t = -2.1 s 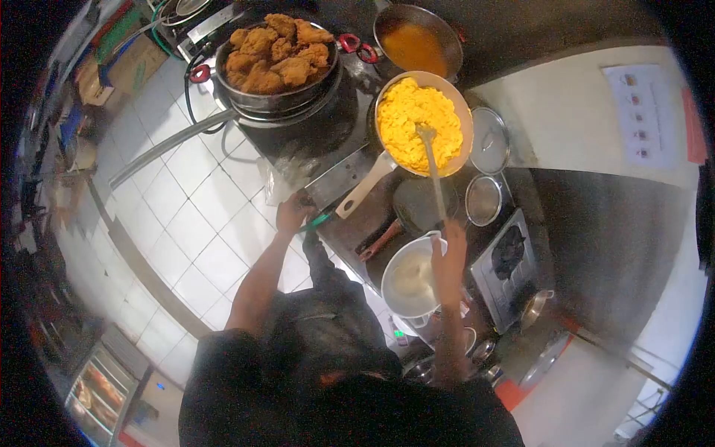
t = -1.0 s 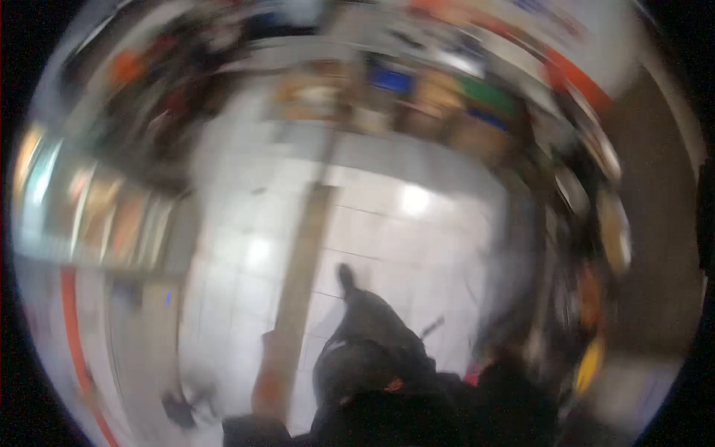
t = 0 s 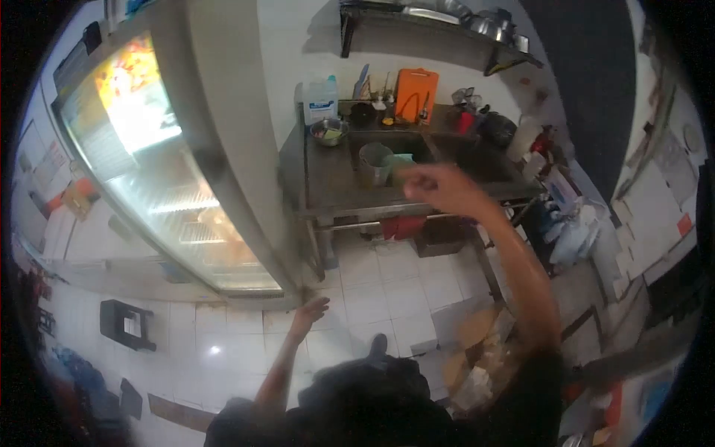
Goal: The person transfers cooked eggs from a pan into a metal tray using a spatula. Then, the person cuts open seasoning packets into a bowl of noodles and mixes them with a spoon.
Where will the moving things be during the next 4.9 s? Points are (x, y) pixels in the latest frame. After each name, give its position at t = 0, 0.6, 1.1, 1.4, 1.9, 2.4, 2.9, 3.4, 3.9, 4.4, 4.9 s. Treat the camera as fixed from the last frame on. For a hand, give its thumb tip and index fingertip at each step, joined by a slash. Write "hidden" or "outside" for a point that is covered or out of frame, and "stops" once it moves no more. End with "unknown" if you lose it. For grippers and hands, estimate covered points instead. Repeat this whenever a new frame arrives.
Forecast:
rectangular metal tray: hidden hidden hidden hidden hidden (323, 370) outside hidden hidden hidden hidden
left hand: (321, 313)/(327, 305) (311, 232)/(310, 228) unknown
right hand: (411, 193)/(403, 176) outside unknown

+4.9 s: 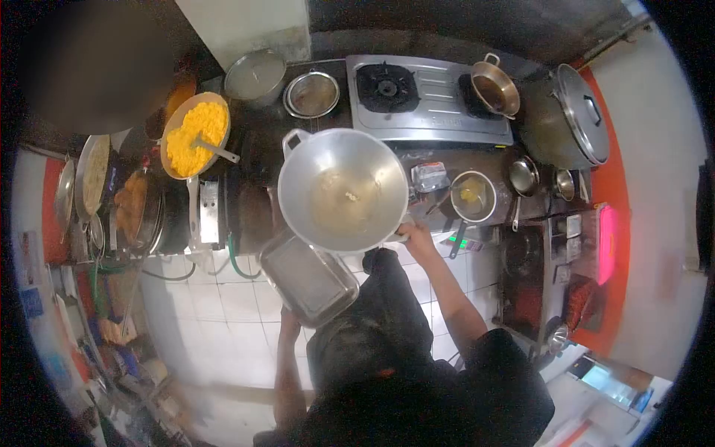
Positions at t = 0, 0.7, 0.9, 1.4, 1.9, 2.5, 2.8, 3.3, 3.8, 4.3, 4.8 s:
rectangular metal tray: (308, 277) (323, 208) stops
silver two-handled wok: (343, 190) (392, 68) (389, 68) (395, 74) stops
steel mixing bowl: (564, 184) (564, 184) (564, 184) (564, 184) (564, 184) (579, 197) (541, 223) (446, 214) (442, 213) stops
mesh strainer with handle: (471, 196) (471, 196) (471, 196) (471, 196) (471, 196) (478, 183) (465, 193) (441, 208) (440, 209) (405, 206) (385, 277)
cooked noodles: (469, 194) (469, 194) (469, 194) (469, 194) (469, 194) (481, 183) (466, 187) (442, 215) (446, 215) (446, 207) (446, 207)
grey spoon: hidden hidden hidden hidden hidden (578, 202) (547, 215) (456, 247) (448, 242) (461, 237) (461, 237)
empty noodle wrapper: (429, 177) (429, 177) (429, 177) (429, 177) (429, 177) (429, 177) (429, 177) (429, 177) (429, 177) (429, 177) (409, 165)
left hand: (299, 304)/(297, 296) (313, 224)/(292, 219) (326, 246)/(304, 238) (374, 257)/(364, 241) (448, 211)/(444, 205) (474, 205)/(472, 210) (465, 228)/(463, 237) (426, 247)/(418, 237) (421, 240)/(414, 232) (412, 243)/(421, 248) (403, 307)/(411, 310)
right hand: (402, 229)/(397, 219) (432, 99)/(428, 96) (424, 97)/(421, 96) (429, 102)/(426, 104) (571, 201)/(566, 203) (577, 214)/(577, 213) (547, 246)/(548, 240) (460, 235)/(463, 230) (453, 231)/(459, 230) (453, 184)/(461, 173) (411, 158)/(411, 155)

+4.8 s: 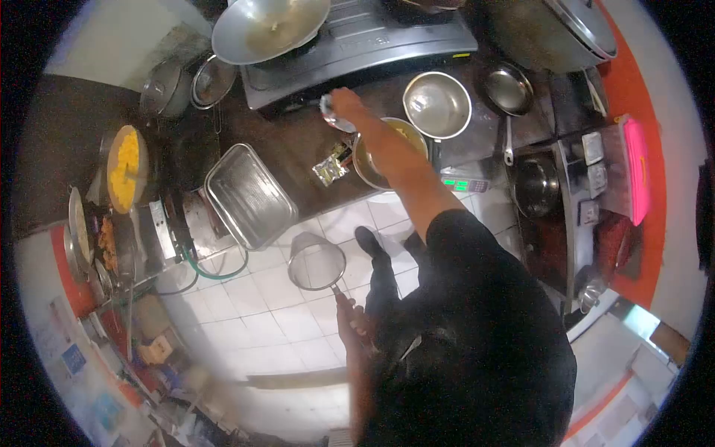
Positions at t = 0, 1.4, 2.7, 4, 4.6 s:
long spatula: hidden hidden hidden (118, 183) (102, 175)
mesh strainer with handle: (316, 264) (512, 279) (434, 95) stops
empty noodle wrapper: (336, 113) (583, 317) hidden hidden hidden
left hand: (339, 302)/(351, 303) (517, 318)/(513, 317) (484, 132)/(469, 133) (145, 279)/(144, 279) (126, 221)/(132, 230)
right hand: (332, 104)/(334, 100) (593, 322)/(592, 321) (510, 209)/(505, 207) (124, 187)/(125, 171) (109, 182)/(115, 173)

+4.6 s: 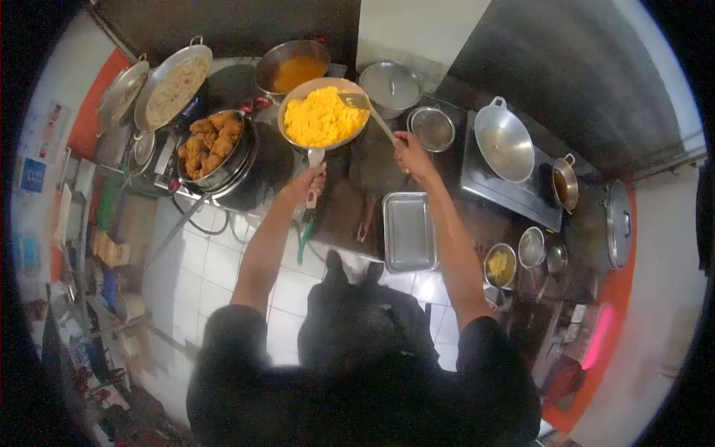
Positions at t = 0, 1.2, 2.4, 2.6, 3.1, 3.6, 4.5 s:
beige frying pan: (324, 114) (387, 244) (400, 239) (399, 239) (399, 242) (397, 238) (395, 236)
long spatula: (379, 120) (438, 260) (450, 245) (453, 246) (446, 248) (435, 264) (435, 269)
scrambled eggs: (324, 117) (389, 246) (422, 240) stops
left hand: (324, 164)/(321, 175) (402, 320)/(398, 324) (423, 311)/(416, 315) (422, 313)/(414, 317) (425, 315)/(418, 319) (422, 312)/(415, 316) (418, 312)/(408, 314)
right hand: (394, 140)/(394, 137) (446, 283)/(444, 274) (455, 262)/(456, 253) (459, 264)/(460, 254) (463, 272)/(462, 258) (453, 274)/(440, 265) (454, 281)/(444, 270)

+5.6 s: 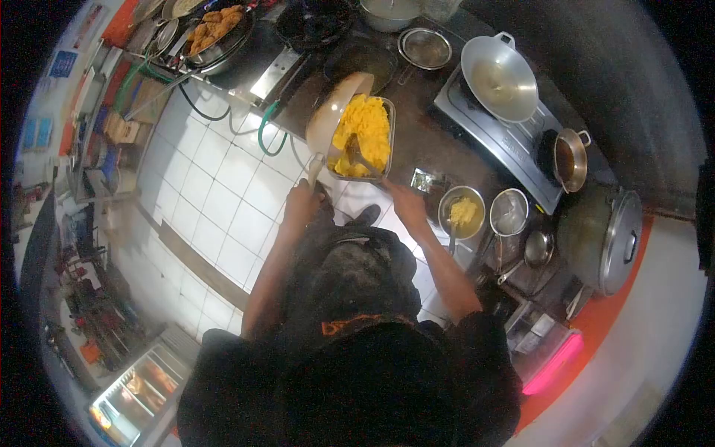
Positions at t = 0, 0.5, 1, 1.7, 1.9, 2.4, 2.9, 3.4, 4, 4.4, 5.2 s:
beige frying pan: (336, 115) (341, 114) (330, 103) (333, 110) (334, 111) (341, 111) (336, 111) (337, 109) (334, 102) (316, 112) (321, 113)
long spatula: (371, 169) (375, 140) (373, 141) (369, 148) (371, 152) (355, 159) (366, 155) (353, 164) (351, 158) (360, 154) (377, 128)
left hand: (323, 195)/(309, 190) (321, 196)/(307, 192) (317, 188)/(304, 186) (321, 195)/(308, 192) (322, 196)/(309, 192) (328, 195)/(313, 190) (320, 190)/(309, 190) (330, 188)/(317, 190) (329, 174)/(320, 180) (304, 186)/(298, 192) (299, 183)/(292, 187)
right hand: (398, 198)/(387, 182) (394, 164)/(389, 148) (390, 170)/(387, 152) (382, 181)/(383, 169) (381, 187)/(384, 173) (366, 182)/(366, 173) (373, 188)/(378, 174) (354, 188)/(359, 176) (347, 190)/(353, 175) (372, 187)/(373, 163) (395, 148)/(383, 129)

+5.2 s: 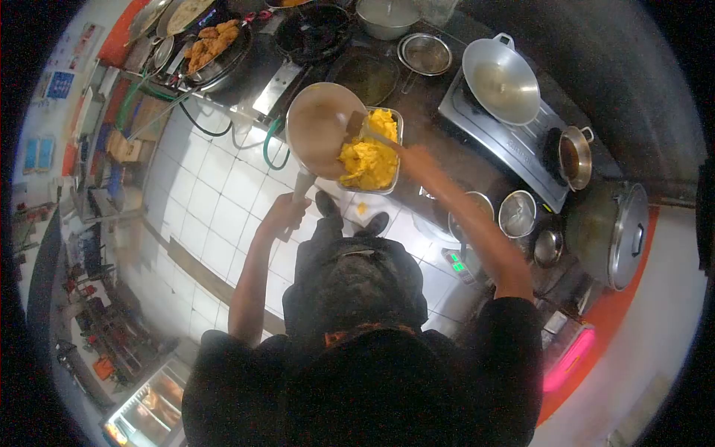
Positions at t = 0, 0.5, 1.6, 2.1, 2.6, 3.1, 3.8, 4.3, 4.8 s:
beige frying pan: (327, 130) (329, 128) (318, 129) (302, 129) (304, 140) (314, 137) (317, 128) (318, 122) (321, 117)
long spatula: (384, 141) (389, 151) (392, 132) (389, 156) (438, 147) (410, 152) (399, 164) (398, 168) (385, 143)
left hand: (310, 201)/(303, 206) (311, 200)/(307, 208) (306, 201)/(300, 207) (289, 211)/(286, 219) (300, 231)/(294, 235) (302, 230)/(299, 233) (315, 217)/(308, 217) (319, 210)/(312, 211) (320, 203)/(315, 206)
right hand: (404, 160)/(390, 141) (416, 172)/(404, 154) (409, 155)/(402, 140) (405, 177)/(397, 160) (458, 181)/(459, 167) (430, 179)/(432, 166) (409, 192)/(410, 173) (408, 197)/(409, 179) (412, 165)/(410, 155)

